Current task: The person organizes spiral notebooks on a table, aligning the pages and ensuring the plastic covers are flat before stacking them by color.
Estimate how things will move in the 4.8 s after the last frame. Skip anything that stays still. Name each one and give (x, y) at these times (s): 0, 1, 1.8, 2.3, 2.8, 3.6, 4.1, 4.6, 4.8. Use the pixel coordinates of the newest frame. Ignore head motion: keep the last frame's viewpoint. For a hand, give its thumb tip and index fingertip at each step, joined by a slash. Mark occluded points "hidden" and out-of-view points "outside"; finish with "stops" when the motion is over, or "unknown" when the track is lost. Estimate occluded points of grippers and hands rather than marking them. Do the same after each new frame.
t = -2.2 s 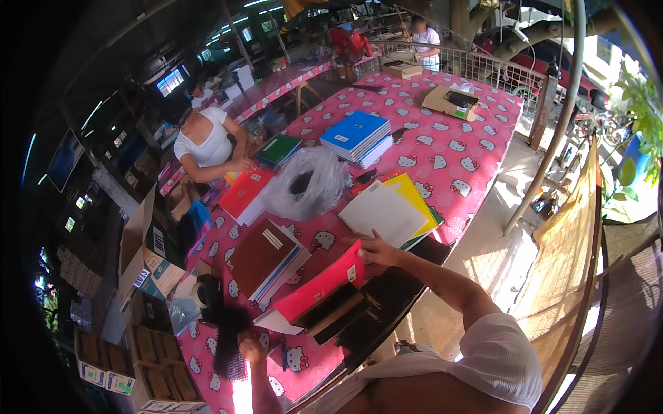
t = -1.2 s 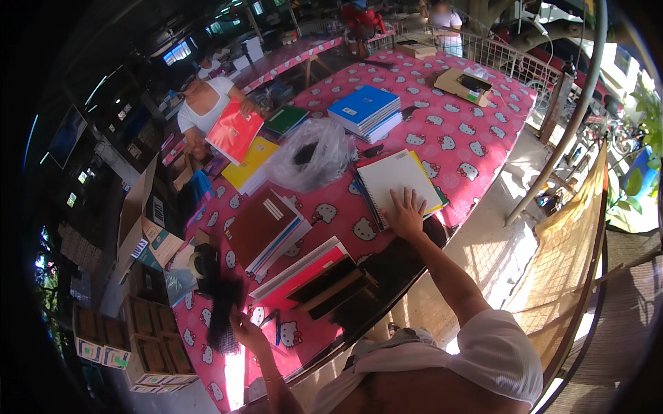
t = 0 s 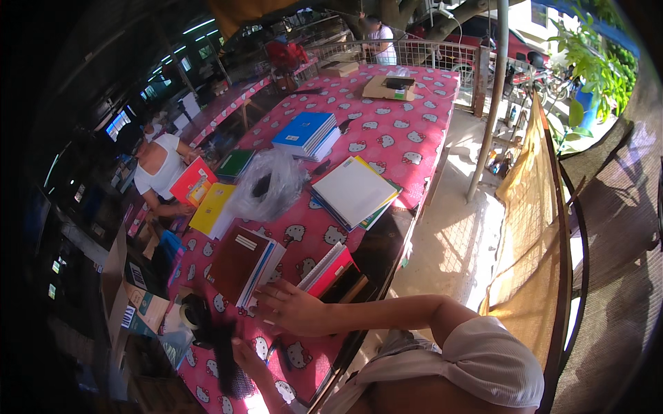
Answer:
pink-red notebook: (327, 272) (315, 281) (315, 280) (315, 278) (317, 277) (301, 296) stops
black spiral binding coil: hidden (253, 336) hidden hidden hidden (262, 326) (261, 325) (265, 322) (267, 316)
left hand: (235, 341)/(235, 336) (271, 328)/(264, 322) (267, 327)/(260, 323) (266, 324)/(259, 320) (271, 322)/(264, 319) (299, 316)/(265, 308) (334, 335)/(302, 325) (305, 299)/(267, 292) (315, 304)/(280, 299)
right hand: (278, 329)/(256, 310) (278, 315)/(272, 312) (273, 320)/(267, 316) (275, 319)/(268, 316) (280, 320)/(274, 315) (295, 300)/(288, 297) (297, 296)/(289, 294) (304, 288)/(290, 287) (303, 287)/(290, 286)

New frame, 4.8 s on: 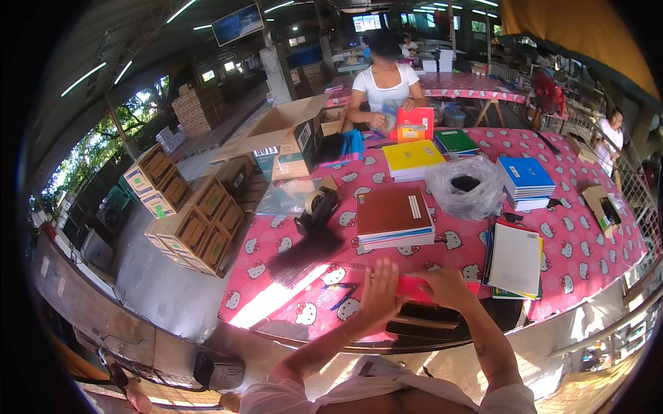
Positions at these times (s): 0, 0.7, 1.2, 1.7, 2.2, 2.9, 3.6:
pink-red notebook: (414, 288) (419, 284) (436, 295) (424, 293) (416, 286) (412, 286) (417, 291)
black spiral binding coil: (375, 268) (396, 269) (399, 279) (402, 272) (406, 270) (406, 271) (410, 281)
left hand: (411, 300)/(398, 270) (419, 310)/(409, 280) (418, 293)/(413, 280) (427, 299)/(418, 265) (440, 298)/(437, 262) (457, 309)/(459, 271) (387, 307)/(388, 293)
right hand: (422, 283)/(416, 272) (431, 288)/(431, 262) (445, 301)/(445, 292) (440, 298)/(441, 286) (439, 300)/(439, 286) (440, 303)/(441, 289) (391, 338)/(402, 325)

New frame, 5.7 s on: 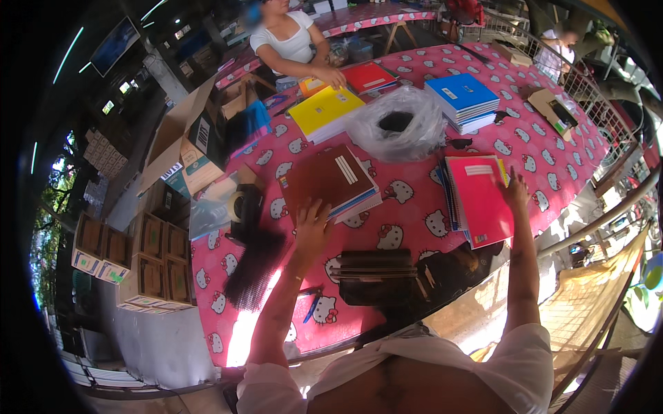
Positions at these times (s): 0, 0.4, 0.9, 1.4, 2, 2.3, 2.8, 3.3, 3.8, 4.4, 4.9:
brown notebook: (325, 182) (331, 176) (401, 279) (395, 284) (353, 296) (356, 291) (378, 292) (388, 298) (395, 278) (387, 281) (387, 271)
left hand: (331, 222)/(328, 210) (321, 184)/(323, 174) (370, 256)/(380, 247) (373, 260)/(377, 250) (320, 281)/(293, 257) (288, 265)/(269, 248) (313, 279)/(311, 267) (278, 261)/(274, 259) (300, 286)/(298, 272) (315, 285)/(313, 279) (310, 281)/(306, 277)
right hand: (498, 178)/(507, 165) (403, 214)/(410, 178) (416, 268)/(418, 253) (414, 258)/(414, 246) (385, 272)/(397, 242) (382, 272)/(398, 243) (405, 278)/(410, 258) (374, 315)/(382, 286) (348, 275)/(345, 269) (339, 278)/(342, 272) (338, 277)/(331, 267)

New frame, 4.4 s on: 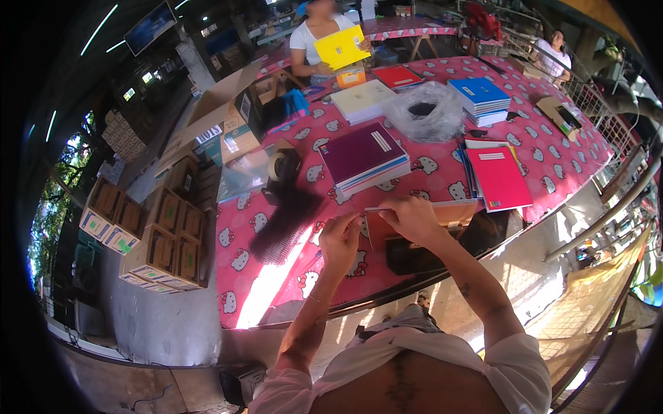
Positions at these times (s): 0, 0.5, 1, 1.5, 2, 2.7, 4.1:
black spiral binding coil: (329, 221) (328, 214) (339, 214) (338, 213) (347, 213) (345, 210) (373, 212)
left hand: (359, 221)/(357, 215) (352, 221)/(348, 218) (359, 219)/(352, 216) (363, 215)/(362, 206) (375, 217)/(371, 205) (369, 216)/(364, 207) (396, 240)/(378, 211)
right hand: (382, 214)/(384, 210) (380, 217)/(373, 208) (376, 216)/(374, 212) (377, 217)/(376, 214) (390, 219)/(381, 210) (390, 220)/(382, 213) (411, 218)/(402, 204)

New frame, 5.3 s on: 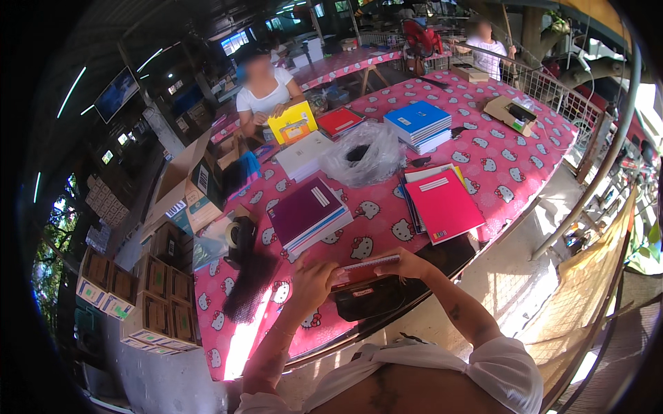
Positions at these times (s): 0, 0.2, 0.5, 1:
black spiral binding coil: (321, 274) (323, 265) (327, 263) (331, 261)
left hand: (337, 274)/(335, 262) (355, 274)/(341, 253) (353, 255)/(330, 231) (372, 263)/(353, 235)

